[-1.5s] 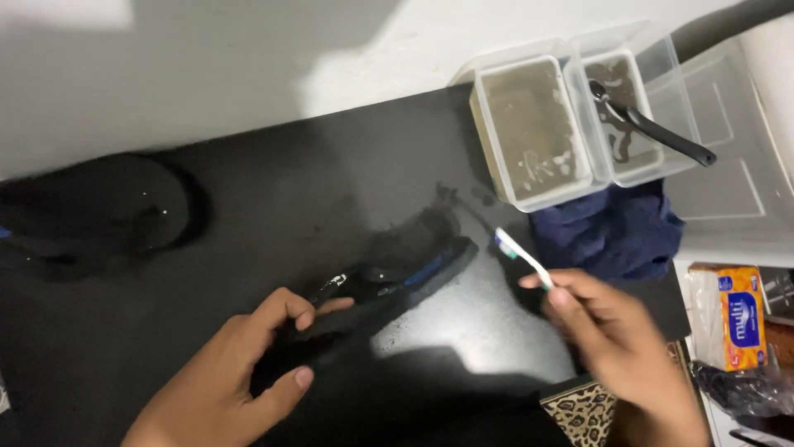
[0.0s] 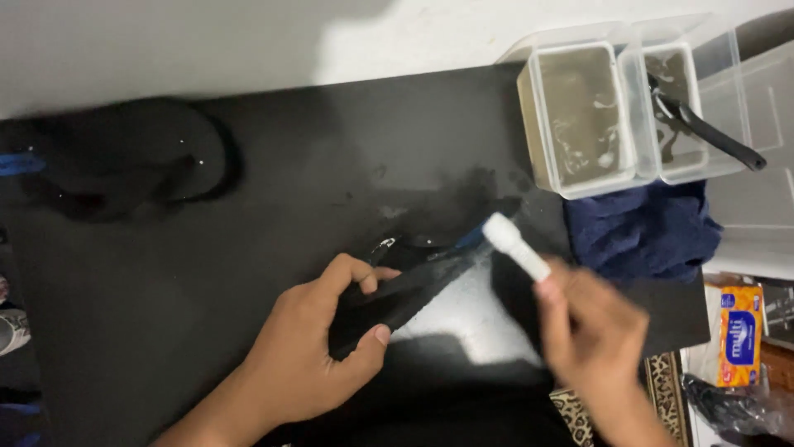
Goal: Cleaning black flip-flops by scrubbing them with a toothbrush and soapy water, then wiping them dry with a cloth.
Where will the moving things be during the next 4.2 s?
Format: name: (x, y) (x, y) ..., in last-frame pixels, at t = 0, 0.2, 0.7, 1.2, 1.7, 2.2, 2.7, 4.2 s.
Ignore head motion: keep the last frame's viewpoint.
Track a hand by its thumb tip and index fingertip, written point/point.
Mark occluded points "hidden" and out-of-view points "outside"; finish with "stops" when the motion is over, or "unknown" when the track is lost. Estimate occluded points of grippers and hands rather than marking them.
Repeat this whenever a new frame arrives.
black flip-flop: (419, 281) (417, 274) (415, 260) (411, 266) (415, 259) (422, 264) (427, 268) (429, 265)
white and green toothbrush: (541, 271) (551, 266) (537, 260) (508, 293) (513, 267) (522, 262) (546, 233) (525, 277)
left hand: (383, 330)/(370, 300) (367, 288)/(357, 319) (367, 291)/(359, 306) (363, 295)/(344, 300) (360, 297)/(388, 274) (377, 320)/(416, 271) (391, 320)/(402, 253) (397, 323)/(402, 249)
right hand: (549, 287)/(539, 270) (557, 274)/(544, 257) (540, 268)/(527, 251) (516, 308)/(509, 284) (517, 281)/(507, 256) (527, 276)/(512, 258) (548, 255)/(551, 233) (533, 288)/(530, 282)

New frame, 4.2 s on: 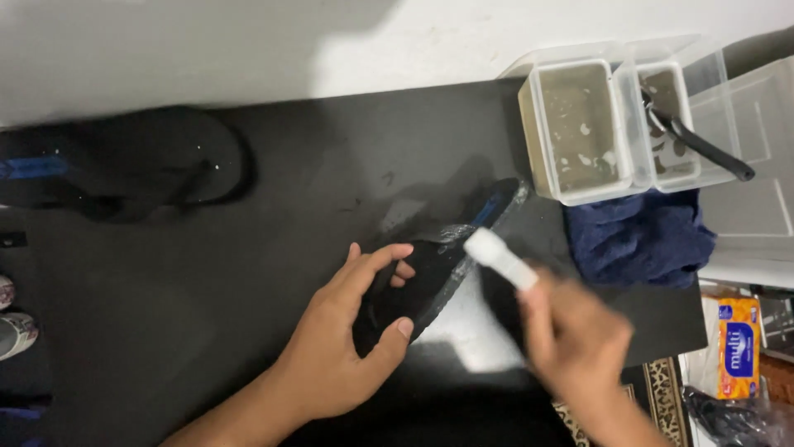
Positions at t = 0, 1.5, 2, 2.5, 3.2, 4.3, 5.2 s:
white and green toothbrush: (527, 281) (701, 175) (719, 180) (661, 143) (630, 211) (496, 307) (501, 307)
left hand: (406, 322)/(410, 251) (392, 313)/(399, 243) stops
right hand: (535, 291)/(532, 286) (705, 181)/(712, 180) (717, 200)/(723, 194) (664, 158)/(669, 148) (635, 233)/(629, 213) (510, 322)/(499, 307) (514, 320)/(502, 293)

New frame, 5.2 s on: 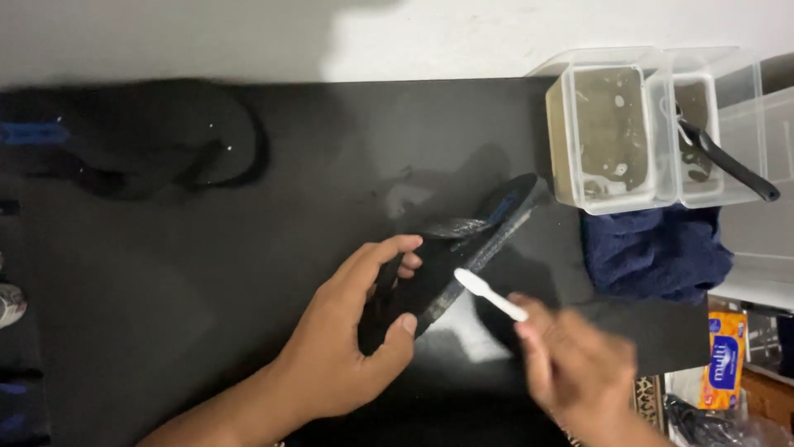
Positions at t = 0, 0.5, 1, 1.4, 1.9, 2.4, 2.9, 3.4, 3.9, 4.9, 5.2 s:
white and green toothbrush: (517, 314) (530, 300) (500, 325) (526, 277) (583, 222) (693, 238) (717, 185) (726, 160) stops
black-handled scrub brush: (726, 161) (726, 161) (726, 161) (726, 161) (726, 161) (726, 161) (726, 161) (749, 143) (773, 136) outside outside
right hand: (528, 328)/(517, 299) (542, 315)/(527, 294) (516, 337)/(506, 326) (543, 291)/(534, 274) (598, 233)/(586, 216) (701, 252)/(691, 262) (741, 163)/(744, 165) (720, 150)/(728, 134) (776, 141)/(754, 159) (784, 138)/outside outside

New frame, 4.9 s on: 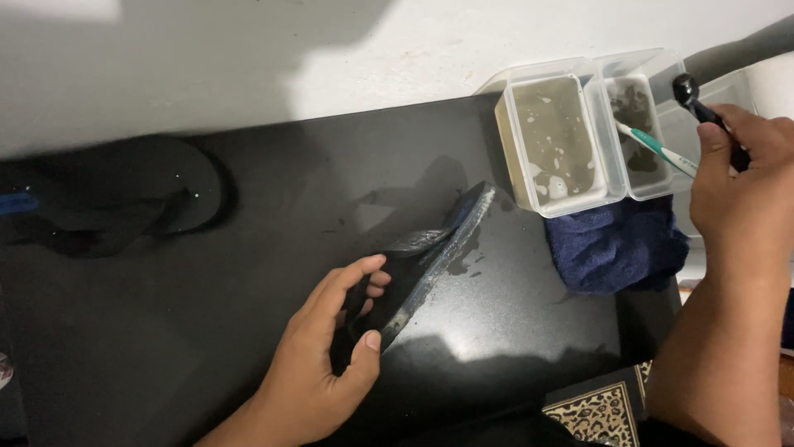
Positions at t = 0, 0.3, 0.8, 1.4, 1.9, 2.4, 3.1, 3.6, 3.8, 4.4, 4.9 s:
black-handled scrub brush: (716, 123) (725, 118) (642, 169) (468, 256) (434, 300) (418, 301) (384, 362) (439, 281) (502, 200) (405, 311) (416, 309)
left hand: (375, 334)/(381, 262) (377, 333)/(382, 262) (384, 335)/(386, 265) (389, 341)/(383, 263) (389, 348)/(381, 267) (383, 354)/(379, 268) (378, 360)/(376, 270) (384, 358)/(382, 270) (386, 358)/(384, 270) (380, 354)/(377, 270) (378, 358)/(377, 272)
right hand: (710, 127)/(716, 107) (735, 131)/(729, 109) (661, 175)/(638, 192) (502, 257)/(485, 237) (506, 293)/(461, 275) (489, 287)/(461, 271) (474, 372)/(438, 322) (508, 246)/(475, 249) (553, 175)/(527, 187) (486, 310)/(448, 287) (504, 301)/(455, 273)

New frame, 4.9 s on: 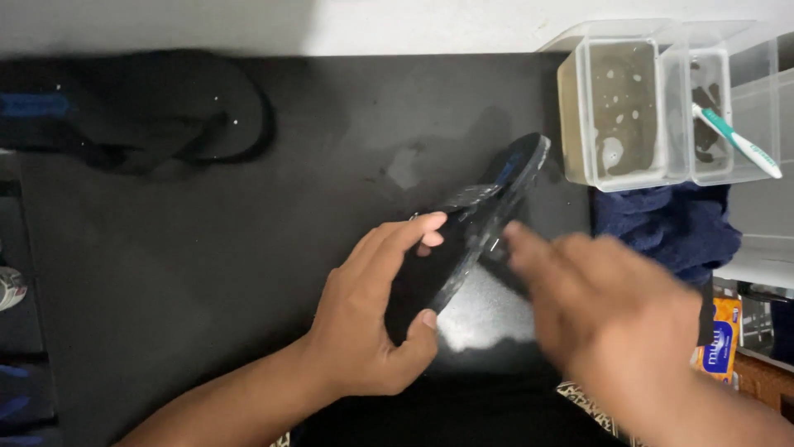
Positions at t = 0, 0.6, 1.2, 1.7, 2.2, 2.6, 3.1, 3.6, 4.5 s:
black flip-flop: (466, 236) (467, 231) (469, 223) (472, 227) (462, 216) (334, 151) (299, 178) (345, 156) (414, 172)
black-handled scrub brush: (509, 253) (523, 220) (544, 182) outside (744, 153) (733, 143) stops
dark blue cloth: (667, 227) (667, 227) (667, 227) (667, 227) (667, 227) (622, 254) (383, 241) (432, 125) (720, 265)
left hand: (427, 311)/(435, 222) (425, 317)/(435, 222) (426, 315)/(435, 220) (430, 317)/(441, 227) (411, 290)/(426, 215) (261, 294)/(245, 168) (233, 303)/(233, 173) (273, 291)/(271, 171) (342, 283)/(339, 184)
right hand: (561, 269)/(511, 235) (561, 220)/(528, 203) (573, 188)/(554, 162) (778, 146)/(770, 154) (747, 141)/(761, 127) (603, 291)/(604, 282) (365, 286)/(356, 247) (387, 125)/(381, 102) (661, 275)/(664, 255)

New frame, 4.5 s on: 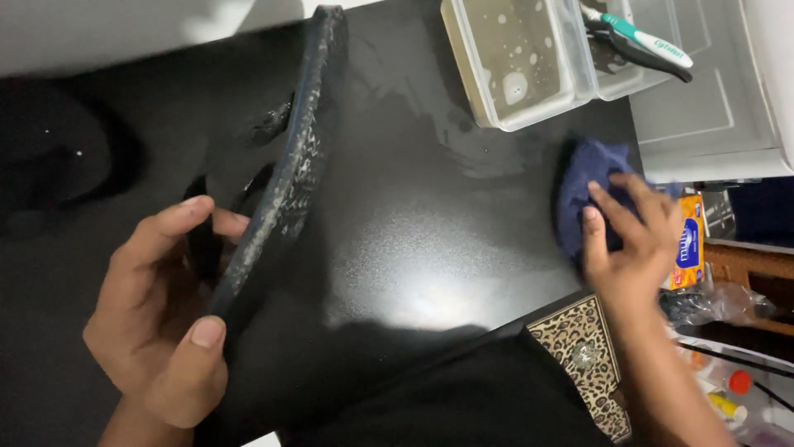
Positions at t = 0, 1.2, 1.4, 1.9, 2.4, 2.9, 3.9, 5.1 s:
black flip-flop: (275, 174) (320, 239) (317, 237) (317, 224) (323, 232) (309, 236) (315, 225) (355, 193)
dark blue cloth: (602, 201) (347, 191) (346, 191) (280, 265) (346, 208) (240, 256) (196, 292) (348, 265)
left hand: (212, 321)/(193, 208) (260, 311)/(297, 238) (261, 309)/(297, 232) (266, 313)/(304, 237) (267, 315)/(302, 235) (248, 316)/(297, 247) (252, 376)/(304, 255) (334, 263)/(378, 266)
right hand: (591, 207)/(591, 186) (423, 209)/(448, 140) (424, 216)/(448, 159) (348, 305)/(343, 254) (402, 223)/(405, 190) (387, 256)/(363, 234) (440, 307)/(415, 281) (424, 246)/(419, 232)

